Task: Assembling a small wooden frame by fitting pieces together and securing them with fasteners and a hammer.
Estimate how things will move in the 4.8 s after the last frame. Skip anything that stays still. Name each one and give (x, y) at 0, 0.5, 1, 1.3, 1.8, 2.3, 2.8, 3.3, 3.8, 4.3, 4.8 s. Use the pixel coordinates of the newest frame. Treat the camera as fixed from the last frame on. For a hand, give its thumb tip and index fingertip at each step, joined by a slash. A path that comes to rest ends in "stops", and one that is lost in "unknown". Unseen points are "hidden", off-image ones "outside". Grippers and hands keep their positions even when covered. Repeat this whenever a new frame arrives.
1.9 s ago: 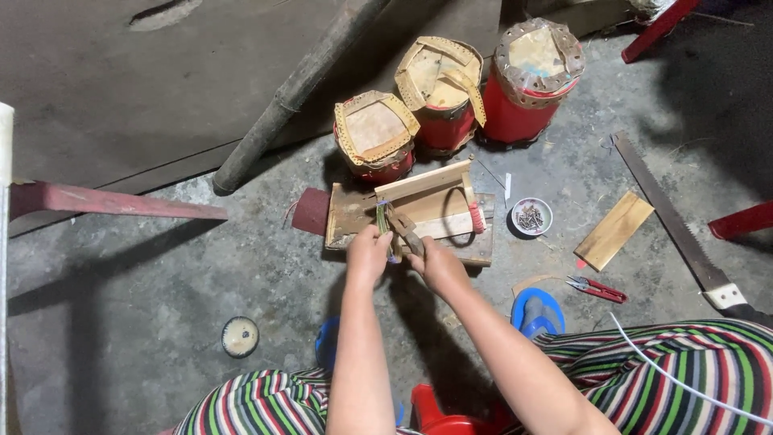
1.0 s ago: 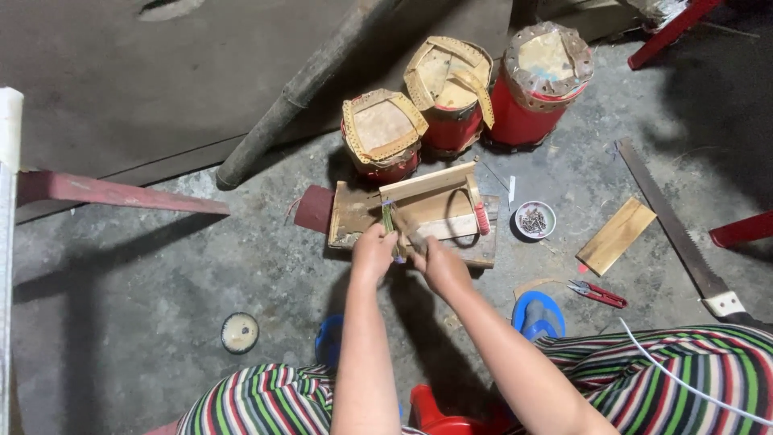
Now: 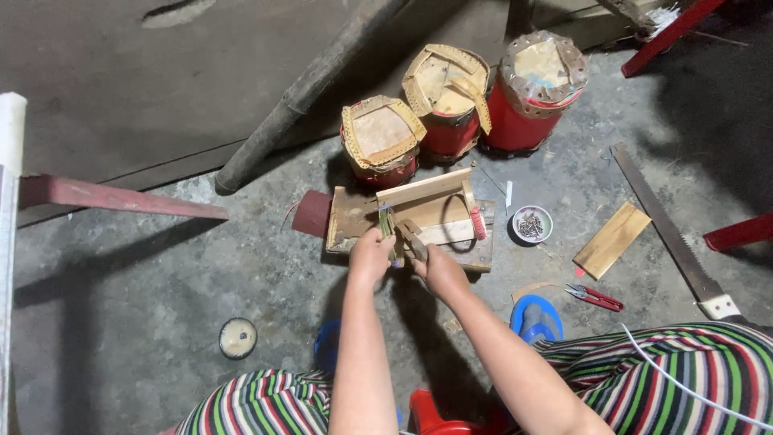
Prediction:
claw hammer with wooden handle: (417, 248) (421, 248) (441, 284) (443, 328) (445, 334) (443, 271) (420, 232) (424, 229) (415, 236) (435, 270) (437, 340)
right hand: (412, 262)/(425, 256) (414, 263)/(428, 257) (424, 295)/(431, 291) (432, 337)/(444, 323) (442, 340)/(449, 318) (419, 269)/(433, 274) (407, 246)/(419, 234) (401, 237)/(416, 224) (404, 250)/(418, 232) (419, 265)/(423, 259) (426, 337)/(429, 334)

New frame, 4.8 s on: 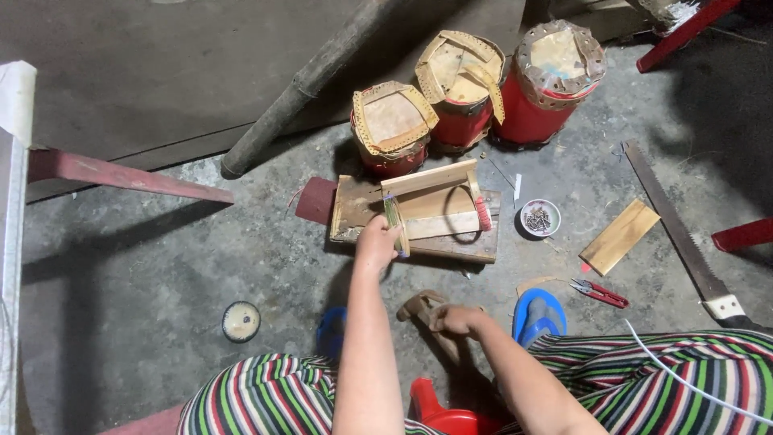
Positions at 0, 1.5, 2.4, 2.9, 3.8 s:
wooden slat frame with two end rings: (436, 207) (438, 221) (434, 225) (429, 224) (452, 239)
left hand: (400, 227)/(394, 230) (384, 214)/(383, 213) (399, 206)/(397, 187) (406, 217)/(375, 200) (435, 256)/(434, 223)
right hand: (429, 328)/(432, 325) (487, 205)/(484, 208) (465, 227)/(468, 231) (473, 222)/(492, 225) (547, 143)/(560, 140)

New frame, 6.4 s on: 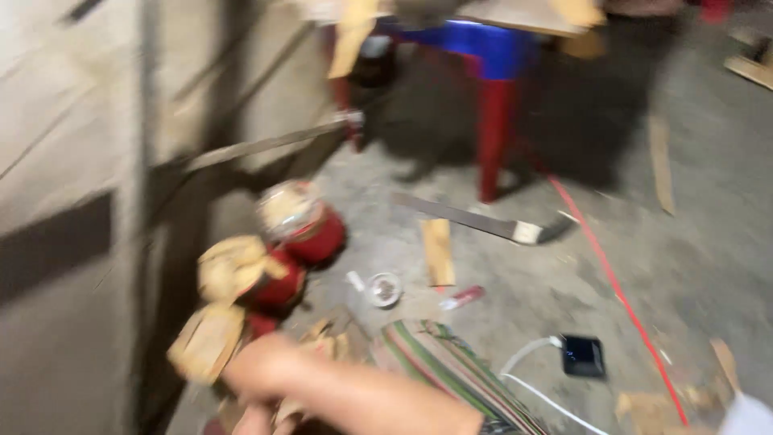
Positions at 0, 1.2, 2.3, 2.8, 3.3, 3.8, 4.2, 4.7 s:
wooden slat frame with two end rings: (316, 375) (296, 330) (298, 351) (288, 359) (287, 366) (284, 363) (283, 360) (283, 353)
left hand: (297, 416)/(286, 392) (349, 413)/(333, 396) (280, 384)/(294, 377) (271, 425)/(295, 396) outside/(293, 396) (303, 391)/(292, 392) (296, 393)/(284, 396) (293, 383)/(285, 384)
right hand: (258, 383)/(262, 378) (290, 291)/(299, 274) (323, 332)/(335, 326) (329, 362)/(332, 372) (303, 333)/(312, 320) (290, 324)/(283, 314) (288, 327)/(288, 319) (292, 321)/(293, 313)

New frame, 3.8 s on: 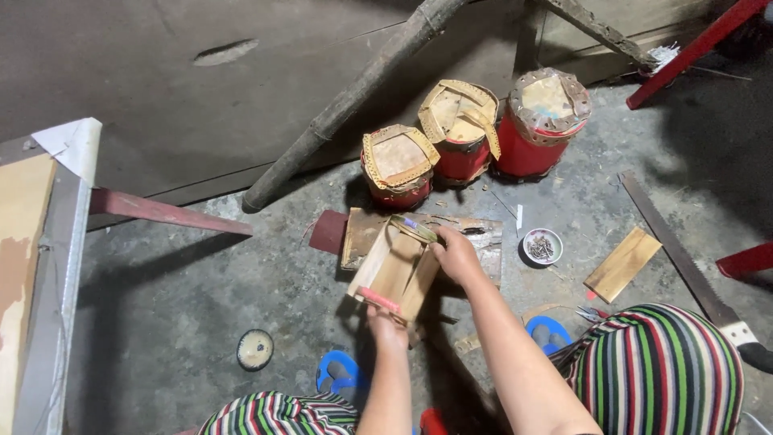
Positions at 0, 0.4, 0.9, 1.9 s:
wooden slat frame with two end rings: (396, 269) (394, 266) (400, 261) (404, 250)
left hand: (388, 301)/(377, 294) (376, 297)/(363, 290) (381, 288)/(372, 283) (379, 271)/(368, 266)
right hand: (432, 246)/(430, 233) (431, 247)/(433, 240) (438, 245)/(441, 240) (447, 245)/(453, 238)

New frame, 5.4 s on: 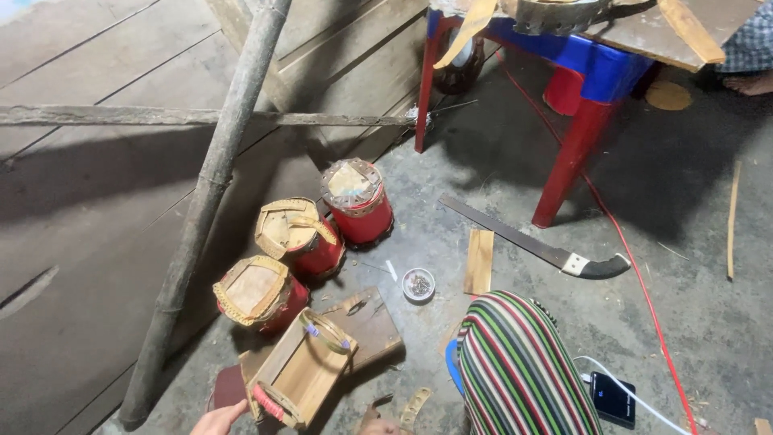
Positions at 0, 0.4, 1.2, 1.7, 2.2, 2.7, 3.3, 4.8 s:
claw hammer with wooden handle: hidden (376, 422) outside outside (299, 425) (368, 318) (378, 326) (389, 330)
left hand: outside/(253, 393) outside/(257, 405) outside/(257, 404) outside/(256, 407) (218, 390)/(211, 377) (299, 396)/(289, 406) (286, 380)/(291, 383) (282, 387)/(285, 382)

